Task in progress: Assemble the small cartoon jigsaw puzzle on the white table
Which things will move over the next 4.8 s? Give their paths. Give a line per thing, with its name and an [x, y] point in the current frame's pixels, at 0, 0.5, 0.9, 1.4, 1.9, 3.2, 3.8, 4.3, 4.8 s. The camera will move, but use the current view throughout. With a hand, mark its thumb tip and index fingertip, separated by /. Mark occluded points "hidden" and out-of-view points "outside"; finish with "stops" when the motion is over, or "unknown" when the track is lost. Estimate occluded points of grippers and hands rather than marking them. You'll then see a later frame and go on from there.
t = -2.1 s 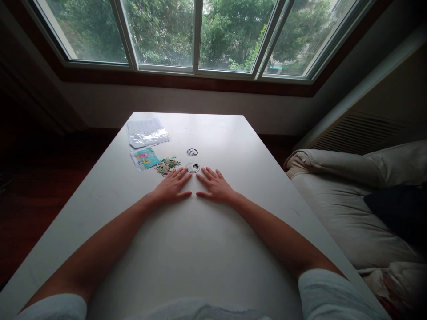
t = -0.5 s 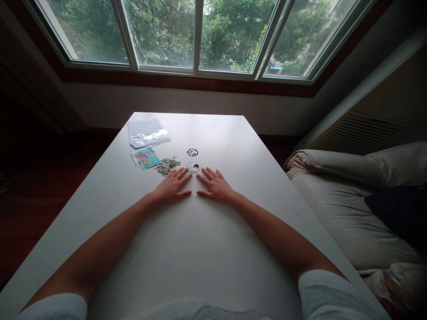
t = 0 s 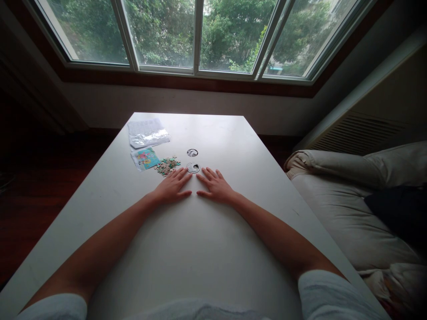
pile of small jigsaw pieces: [167, 165] [167, 165] [167, 165] [167, 165] [167, 165] [170, 164] [176, 169] [184, 183] [191, 186]

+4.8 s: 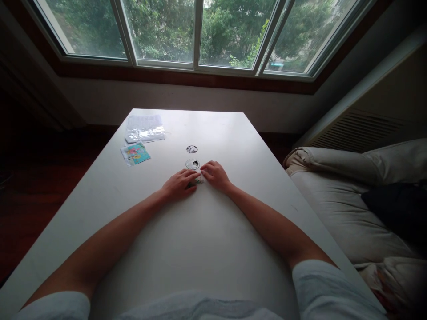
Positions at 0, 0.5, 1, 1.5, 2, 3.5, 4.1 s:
left hand: [196, 187]/[203, 175] [189, 185]/[191, 176] [189, 180]/[192, 180] [186, 175]/[190, 175] [178, 176]/[187, 172] [181, 171]/[182, 169] [187, 179]/[191, 178]
right hand: [203, 171]/[201, 170] [193, 190]/[192, 174] [198, 181]/[196, 180] [198, 178]/[195, 179] [206, 170]/[203, 169] [207, 168]/[206, 170] [207, 178]/[203, 178]

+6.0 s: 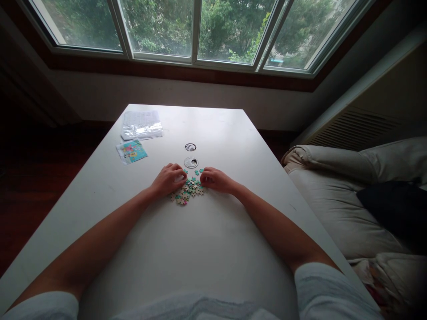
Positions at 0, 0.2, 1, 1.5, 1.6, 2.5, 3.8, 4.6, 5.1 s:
left hand: [185, 181]/[186, 179] [185, 181]/[185, 180] [169, 171]/[171, 170] [184, 188]/[185, 184] [183, 187]/[184, 184] [181, 175]/[184, 174] [188, 186]/[187, 187] [189, 185]/[193, 183] [189, 184]/[192, 185]
right hand: [202, 184]/[202, 183] [204, 184]/[201, 181] [208, 182]/[208, 181] [199, 183]/[196, 181] [194, 187]/[191, 183] [200, 176]/[197, 176] [197, 181]/[199, 182] [206, 169]/[207, 171] [212, 165]/[210, 163]

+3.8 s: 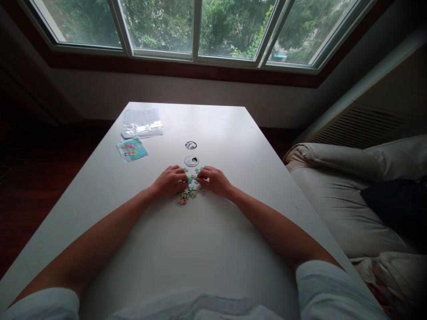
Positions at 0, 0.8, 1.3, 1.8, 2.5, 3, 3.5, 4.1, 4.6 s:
left hand: [188, 184]/[187, 185] [189, 183]/[193, 181] [189, 182]/[192, 183] [185, 178]/[191, 174] [179, 196]/[175, 189] [174, 188]/[180, 187] [176, 175]/[179, 177] [168, 165]/[173, 165] [171, 171]/[174, 171]
right hand: [198, 179]/[199, 180] [206, 167]/[208, 169] [212, 163]/[210, 161] [216, 162]/[212, 161] [204, 192]/[203, 187] [203, 184]/[203, 184] [217, 161]/[213, 160] [215, 163]/[213, 165] [209, 188]/[211, 185]

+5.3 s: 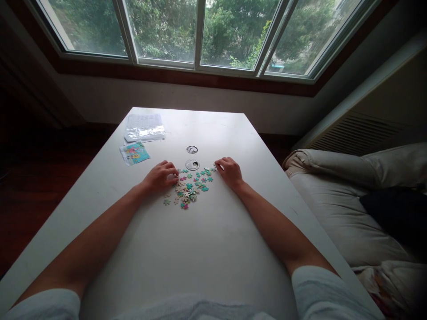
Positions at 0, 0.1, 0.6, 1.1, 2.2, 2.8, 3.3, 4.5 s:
left hand: [178, 179]/[179, 178] [178, 179]/[179, 179] [177, 176]/[179, 178] [173, 176]/[178, 174] [177, 174]/[182, 170] [178, 176]/[183, 171] [177, 173]/[181, 166] [179, 181]/[180, 180]
right hand: [218, 164]/[214, 165] [215, 166]/[212, 167] [215, 167]/[213, 167] [213, 169]/[210, 167] [206, 176]/[202, 169] [210, 171]/[207, 169] [208, 172]/[208, 168] [199, 190]/[198, 186]

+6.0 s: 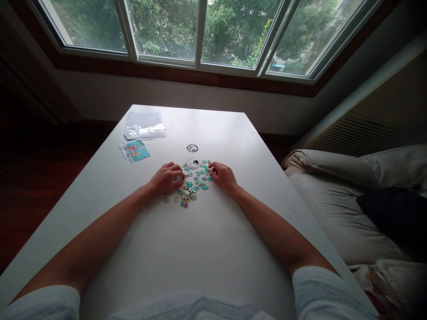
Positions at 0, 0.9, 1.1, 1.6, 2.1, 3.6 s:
right hand: [211, 171]/[209, 169] [205, 178]/[206, 180] [206, 174]/[208, 176] [207, 173]/[209, 174] [205, 175]/[206, 176] [201, 179]/[200, 176]

